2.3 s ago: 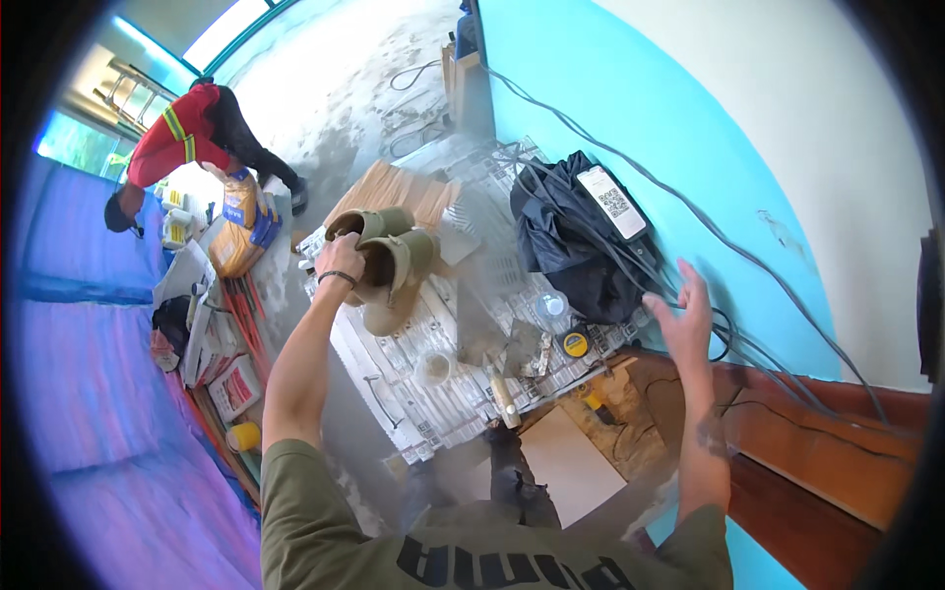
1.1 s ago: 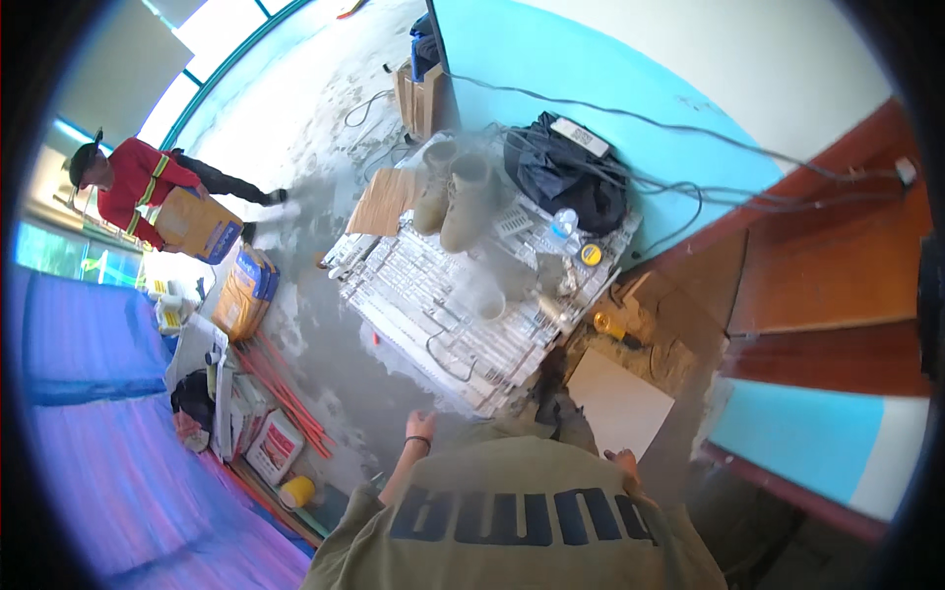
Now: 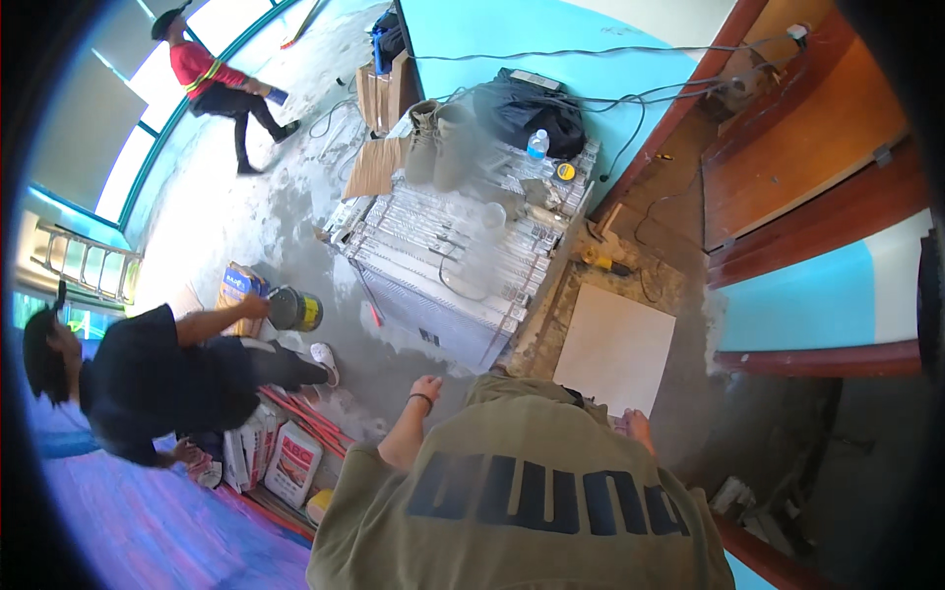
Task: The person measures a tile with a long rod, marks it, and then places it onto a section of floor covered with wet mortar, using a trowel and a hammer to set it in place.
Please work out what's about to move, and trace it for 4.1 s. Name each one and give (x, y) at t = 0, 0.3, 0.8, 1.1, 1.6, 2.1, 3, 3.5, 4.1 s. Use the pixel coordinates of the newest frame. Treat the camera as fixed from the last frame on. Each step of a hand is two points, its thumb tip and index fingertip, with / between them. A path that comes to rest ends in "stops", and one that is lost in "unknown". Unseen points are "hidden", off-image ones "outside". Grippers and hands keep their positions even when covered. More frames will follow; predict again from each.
left hand: (443, 374)/(438, 377) (457, 373)/(452, 373) (444, 468)/(442, 470) (432, 486)/(426, 476) (422, 338)/(418, 330) (434, 237)/(431, 228) (409, 371)/(406, 364) (408, 378)/(405, 371) (405, 378)/(402, 371)
right hand: (628, 405)/(623, 412) (630, 420)/(629, 427) (618, 440)/(617, 443) (602, 417)/(603, 425) (477, 205)/(488, 193) (454, 185)/(458, 165) (454, 181)/(462, 166) stops

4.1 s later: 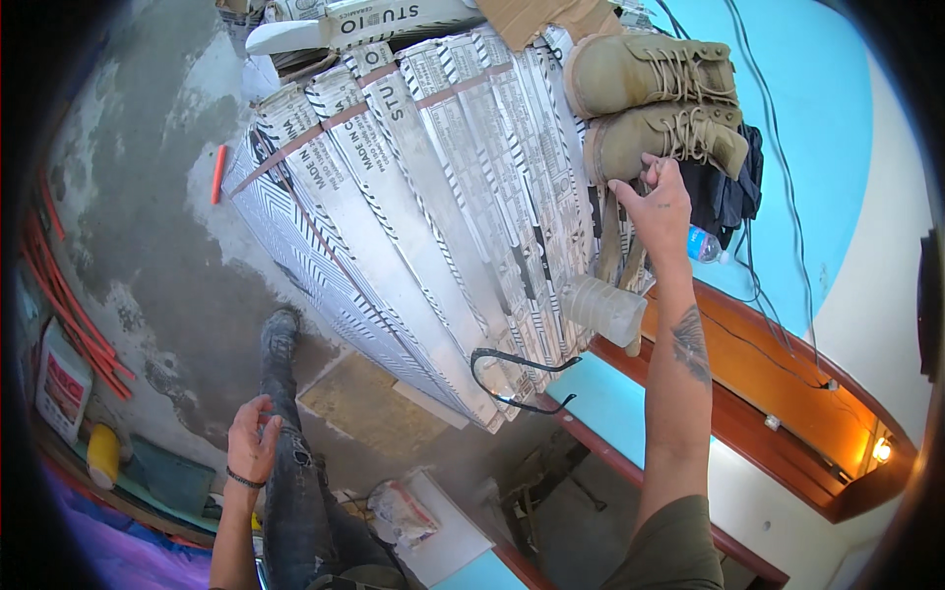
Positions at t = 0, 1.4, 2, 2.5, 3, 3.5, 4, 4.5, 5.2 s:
left hand: (274, 419)/(265, 396) (272, 414)/(263, 394) (253, 424)/(246, 412) (221, 421)/(213, 412) (270, 470)/(253, 455) (221, 493)/(222, 472) unknown
right hand: (621, 181)/(652, 167) (621, 156)/(653, 170) (619, 166)/(653, 182) (460, 513)/(487, 497) (484, 482)/(483, 479) (409, 505)/(405, 505) (451, 515)/(447, 517) (410, 519)/(400, 518) (418, 528)/(417, 529)

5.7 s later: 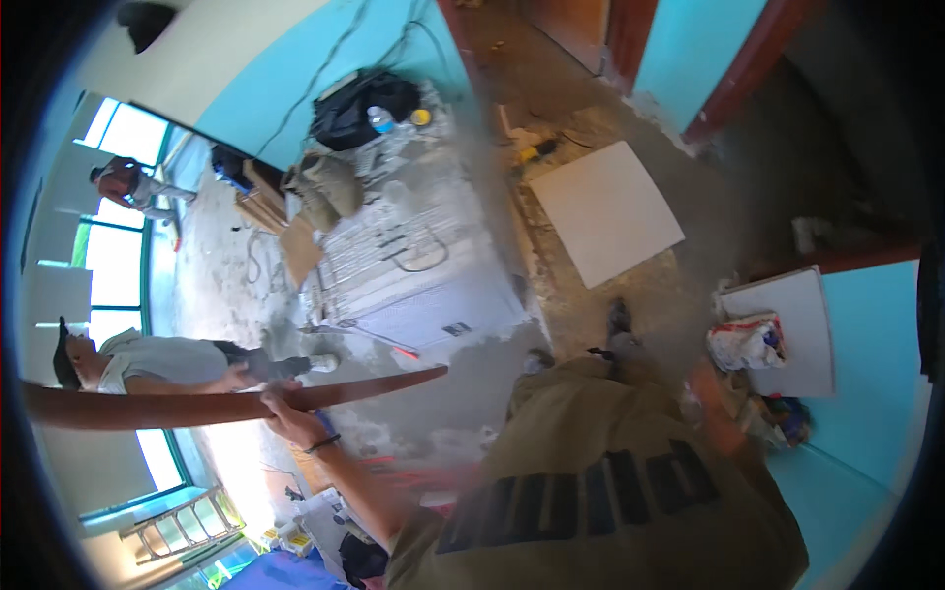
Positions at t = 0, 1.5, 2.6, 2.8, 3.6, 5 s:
long orange-brown rod: (273, 403) (620, 246) (594, 271) (591, 269) (582, 291) (579, 282)
left hand: (266, 376)/(283, 362) (590, 254)/(592, 259) (557, 230)/(544, 224) (556, 228)/(542, 218) stops
right hand: (693, 375)/(696, 367) (665, 360)/(676, 354) (637, 358)/(645, 352) (631, 362)/(637, 358) (617, 360)/(622, 358) (610, 364)/(618, 360)

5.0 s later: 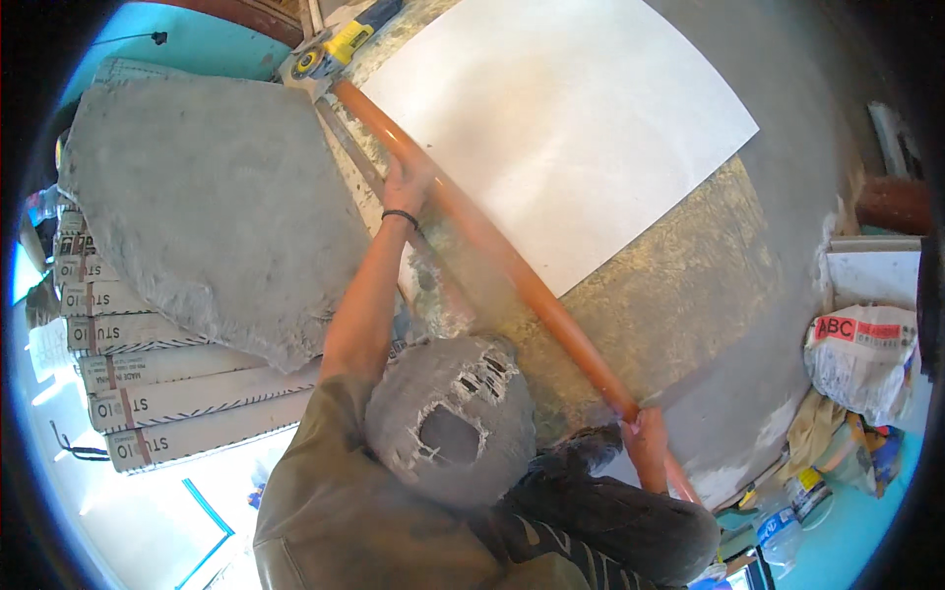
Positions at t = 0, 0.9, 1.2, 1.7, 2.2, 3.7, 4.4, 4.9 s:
long orange-brown rod: (524, 280) (532, 294) (531, 300) (525, 289) (526, 287) (532, 294) (527, 295) (555, 338)
left hand: (430, 163)/(404, 144) (429, 164)/(412, 154) (429, 165)/(405, 155) (424, 168)/(402, 148) (424, 166)/(400, 143) (425, 163)/(412, 149) (418, 166)/(388, 149) (392, 155)/(380, 136)

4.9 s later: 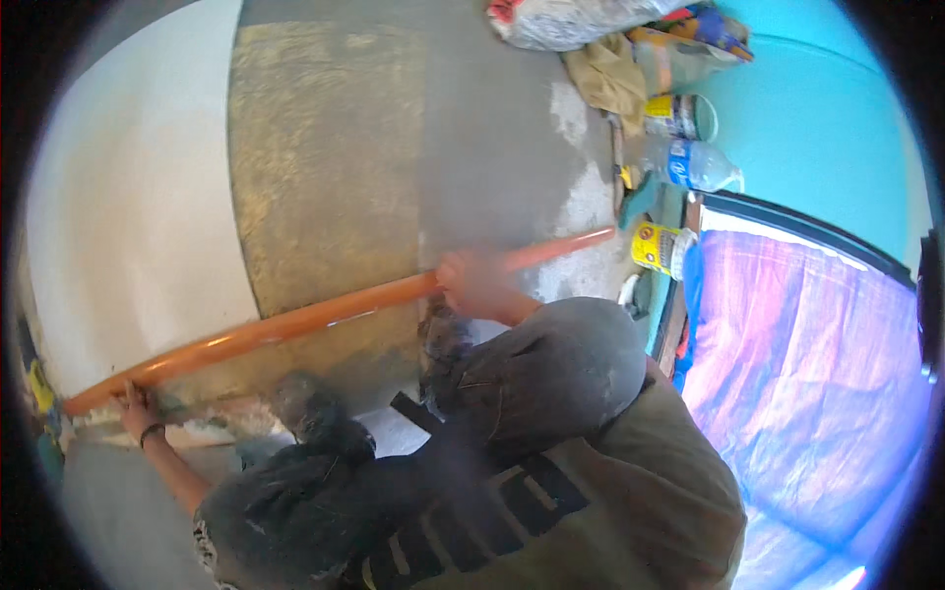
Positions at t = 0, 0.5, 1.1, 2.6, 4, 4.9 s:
long orange-brown rod: (328, 313) (308, 325) (263, 319) (271, 319) stops
left hand: (131, 377)/(115, 377) (146, 403)/(137, 395) (140, 357)/(119, 377) (138, 362)/(121, 379) stops
right hand: (456, 285)/(458, 278) (436, 288)/(430, 281) (477, 266)/(470, 247) (474, 267)/(468, 254) (473, 278)/(471, 267) (476, 274)/(474, 263)

